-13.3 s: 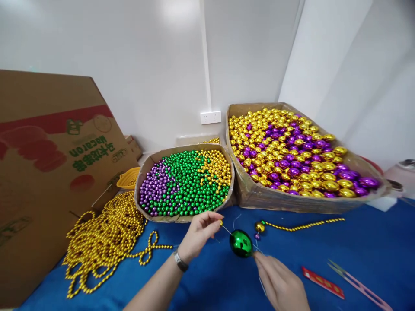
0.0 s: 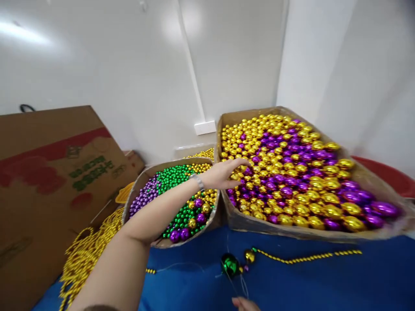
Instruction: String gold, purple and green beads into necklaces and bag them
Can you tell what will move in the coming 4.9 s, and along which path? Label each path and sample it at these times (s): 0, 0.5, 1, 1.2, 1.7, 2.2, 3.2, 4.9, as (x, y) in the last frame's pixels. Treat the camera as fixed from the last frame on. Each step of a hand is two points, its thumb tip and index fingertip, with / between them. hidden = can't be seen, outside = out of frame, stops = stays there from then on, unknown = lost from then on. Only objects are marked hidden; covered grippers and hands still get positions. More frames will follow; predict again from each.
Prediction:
long beading needle: hidden hidden (207, 284) (202, 295) (203, 297) (199, 298) (191, 299) (190, 289)
medium gold bead: hidden hidden (102, 281) (102, 299) (99, 264) (52, 286) stops
purple oval bead: hidden hidden hidden hidden hidden (172, 238) (165, 273) (197, 308)
left hand: (237, 183)/(248, 166) (182, 218)/(186, 206) (172, 256)/(173, 237) (172, 280)/(178, 254) (168, 241)/(168, 225) (175, 241)/(178, 234) (165, 276)/(172, 258) (167, 223)/(173, 223)

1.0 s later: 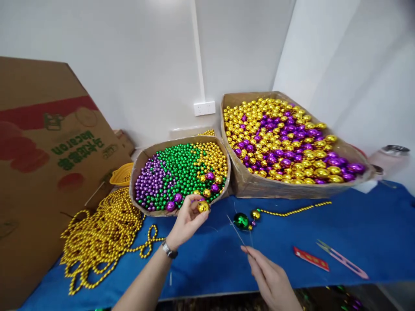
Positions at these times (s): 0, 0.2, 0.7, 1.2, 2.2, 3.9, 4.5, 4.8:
long beading needle: (237, 232) (235, 240) (233, 242) (230, 243) (224, 244) (222, 238) stops
medium gold bead: (204, 207) (199, 225) (177, 205) (135, 226) stops
purple oval bead: hidden hidden hidden (194, 204) (203, 226) (232, 248) stops
left hand: (208, 213)/(203, 199) (210, 231)/(209, 213) (195, 204)/(192, 191) (198, 206)/(198, 200) (204, 228)/(205, 215) (184, 194)/(188, 194) (184, 194)/(187, 195) (187, 194)/(190, 191)
right hand: (251, 261)/(242, 249) (257, 267)/(246, 256) (254, 271)/(245, 259) unknown

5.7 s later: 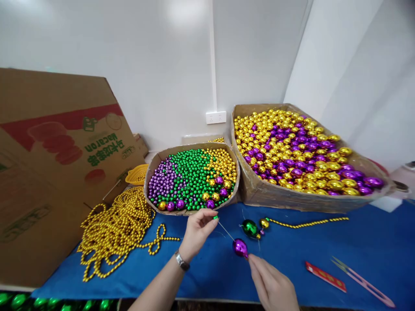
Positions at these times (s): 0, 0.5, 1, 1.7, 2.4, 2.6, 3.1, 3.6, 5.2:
small green bead: (216, 219) (217, 222) (218, 221) (234, 235) (231, 234) (234, 234) (233, 236) (234, 241) (235, 245)
medium gold bead: (206, 197) (206, 197) (206, 197) (206, 197) (213, 210) (213, 213) (224, 226) (222, 226) (226, 234)
left hand: (217, 220)/(218, 214) (219, 223)/(220, 218) (217, 221)/(217, 217) (219, 217)/(220, 207) (212, 211)/(214, 200) (210, 209)/(217, 203) (225, 228)/(228, 216) (226, 229)/(224, 214) (187, 188)/(189, 186)

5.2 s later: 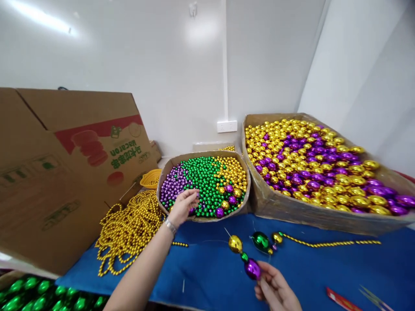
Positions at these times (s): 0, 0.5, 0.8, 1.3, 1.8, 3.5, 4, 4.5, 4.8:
long beading needle: (240, 251) (240, 249) (239, 250) (241, 259) (240, 236) (326, 252) (284, 260) (228, 271) (242, 271)
purple oval bead: (252, 269) (255, 268) (253, 268) (253, 274) hidden (236, 232) stops
small green bead: (244, 257) (245, 256) (244, 256) (245, 264) hidden (231, 239) stops
medium gold bead: (235, 244) (234, 242) (233, 243) (236, 254) (249, 268) (227, 246) stops
small purple bead: (197, 196) (222, 224) (222, 227) (230, 245) hidden (224, 257) stops
large green oval bead: hidden hidden hidden hidden hidden hidden hidden (187, 240) (211, 251)
left hand: (197, 193)/(199, 192) (220, 221)/(223, 217) (221, 226)/(224, 220) (231, 239)/(231, 241) (235, 226)/(237, 225) unknown
right hand: (262, 276)/(257, 263) (265, 275)/(260, 263) (265, 277)/(260, 264) (261, 277)/(256, 267) (249, 252)/(239, 245) (323, 285)/(308, 273) (294, 294)/(279, 279) (259, 308)/(245, 293) (269, 307)/(258, 290)

